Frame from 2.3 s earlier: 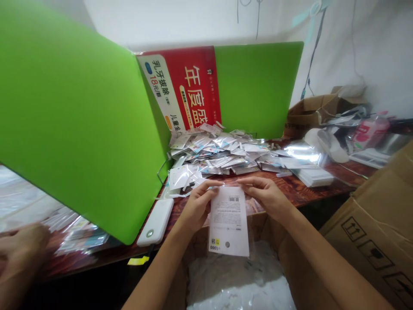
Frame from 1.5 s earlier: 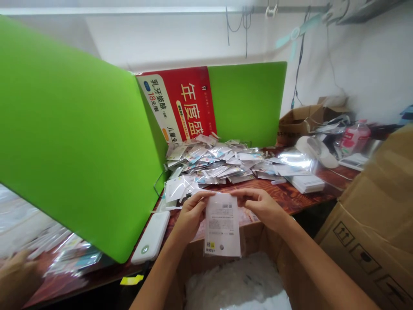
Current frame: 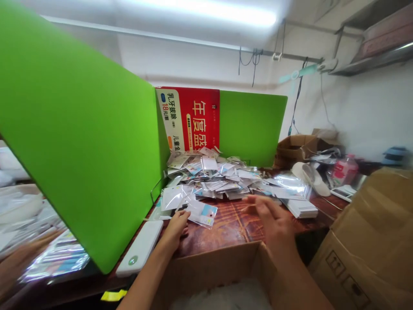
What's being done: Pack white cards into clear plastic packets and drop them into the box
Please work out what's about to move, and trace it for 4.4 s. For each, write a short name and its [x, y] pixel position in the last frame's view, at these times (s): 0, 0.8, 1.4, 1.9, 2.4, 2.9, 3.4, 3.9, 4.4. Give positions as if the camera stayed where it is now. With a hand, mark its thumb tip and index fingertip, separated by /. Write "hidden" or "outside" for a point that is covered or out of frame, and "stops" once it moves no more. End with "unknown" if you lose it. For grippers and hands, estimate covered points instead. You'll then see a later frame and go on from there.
white card in clear packet: [202, 213] [204, 212] [209, 202] [212, 209] [209, 210] [212, 208] [213, 215] [225, 227] [230, 257]
white adhesive backing strip: hidden hidden hidden hidden [221, 207] [222, 206] [240, 213] hidden hidden
left hand: [189, 211]/[190, 212] [192, 213]/[190, 214] [201, 220]/[193, 209] [205, 217]/[213, 202] [196, 217]/[208, 197] [197, 217]/[210, 197] [214, 221]/[221, 204] [222, 218]/[226, 204] [226, 224]/[230, 210]
right hand: [259, 200]/[249, 199] [206, 227]/[210, 211] [219, 207]/[213, 203] [225, 215]/[223, 207] [220, 224]/[209, 209] [225, 227]/[213, 212] [226, 229]/[210, 214] [234, 211]/[231, 210] [230, 212]/[227, 210]

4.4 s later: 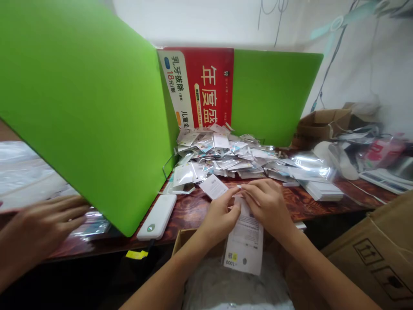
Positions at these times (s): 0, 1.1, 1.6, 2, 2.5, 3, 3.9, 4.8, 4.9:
white card in clear packet: [246, 236] [217, 197] [223, 205] [232, 216] [234, 222] [229, 218] [244, 228] hidden hidden
left hand: [242, 203]/[246, 188] [206, 179]/[204, 174] [214, 182]/[212, 178] [227, 191]/[226, 183] [222, 194]/[224, 193] [219, 192]/[221, 192] [234, 240]/[240, 198] [217, 193]/[217, 194] [215, 193]/[217, 193]
right hand: [246, 191]/[242, 188] [259, 186]/[258, 191] [237, 199]/[244, 203] [243, 190]/[239, 190] [252, 194]/[247, 191] [248, 202]/[241, 191] [244, 205]/[245, 211] [236, 210]/[231, 191] [235, 208]/[230, 195]

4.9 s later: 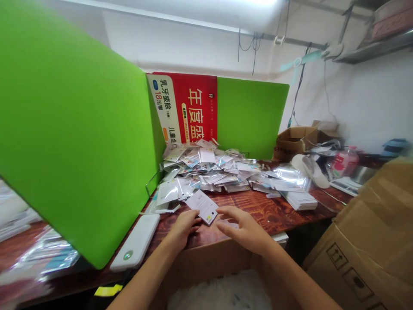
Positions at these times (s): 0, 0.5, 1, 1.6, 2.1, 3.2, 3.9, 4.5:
white card in clear packet: [203, 206] [219, 202] [210, 215] [213, 222] [221, 245] [201, 224] [210, 237] [215, 248]
left hand: [201, 210]/[203, 210] [205, 210]/[209, 207] [197, 222]/[210, 199] [197, 225]/[213, 201] [218, 222]/[222, 206] [192, 203]/[191, 200] [204, 209]/[202, 200] [205, 215]/[206, 215]
right hand: [218, 224]/[215, 211] [221, 212]/[218, 202] [226, 214]/[223, 212] [222, 235]/[200, 220] [226, 220]/[216, 216] [234, 213]/[233, 218] [228, 209]/[227, 204] [237, 217]/[228, 215]

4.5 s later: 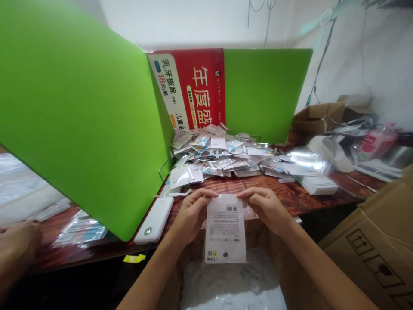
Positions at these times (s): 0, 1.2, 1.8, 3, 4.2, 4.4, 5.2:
white card in clear packet: [225, 229] [228, 207] [244, 253] [222, 289] [234, 267] [269, 180] hidden
white card in clear packet: [184, 176] [184, 176] [184, 176] [184, 176] [184, 176] [184, 176] [200, 183]
left hand: [214, 199]/[215, 198] [225, 211]/[214, 181] [229, 221]/[226, 191] [198, 198]/[195, 193] [197, 198]/[193, 191] [196, 197]/[192, 190] [203, 194]/[206, 181]
right hand: [246, 200]/[238, 198] [246, 192]/[243, 182] [236, 218]/[248, 228] [220, 269]/[215, 266] [240, 249]/[243, 261] [311, 204]/[276, 191] [229, 208]/[226, 189]

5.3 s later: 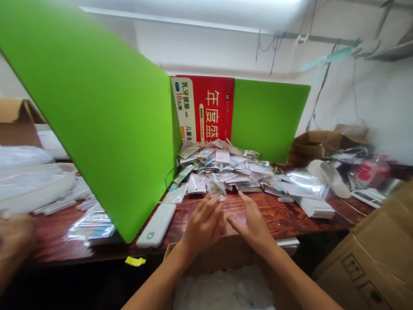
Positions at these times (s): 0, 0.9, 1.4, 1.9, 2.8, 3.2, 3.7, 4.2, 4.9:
white card in clear packet: [216, 189] [220, 205] [222, 211] [225, 217] [223, 245] [221, 254] [211, 227] [206, 230] [209, 233]
white adhesive backing strip: hidden hidden [231, 209] [249, 223] hidden hidden hidden [231, 267] [214, 252]
left hand: [218, 215]/[226, 202] [208, 210]/[219, 194] [207, 214]/[221, 195] [223, 217]/[228, 204] [219, 215]/[222, 197] [223, 228]/[231, 215] [207, 203]/[209, 198] [206, 202]/[205, 199] [206, 205]/[206, 202]
right hand: [231, 216]/[234, 194] [233, 229]/[224, 217] [233, 231]/[221, 220] [239, 231]/[221, 216] [223, 206]/[218, 198] [227, 211]/[224, 214] unknown

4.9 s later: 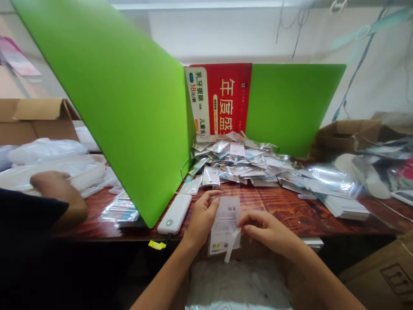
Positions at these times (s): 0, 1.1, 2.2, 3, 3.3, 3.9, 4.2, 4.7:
white card in clear packet: [225, 225] [227, 232] [241, 239] [240, 214] [245, 228] [269, 248] hidden hidden
left hand: [223, 197]/[222, 194] [224, 202]/[226, 199] [230, 210]/[233, 212] [238, 213]/[229, 188] [244, 235]/[236, 194] [230, 202]/[228, 194] [228, 199]/[229, 201] [229, 189]/[224, 185]
right hand: [243, 228]/[240, 230] [242, 206]/[241, 204] [261, 207]/[255, 209] [268, 201]/[260, 194] [254, 210]/[252, 196] [274, 222]/[283, 234] [310, 208]/[305, 188] [246, 222]/[239, 222]

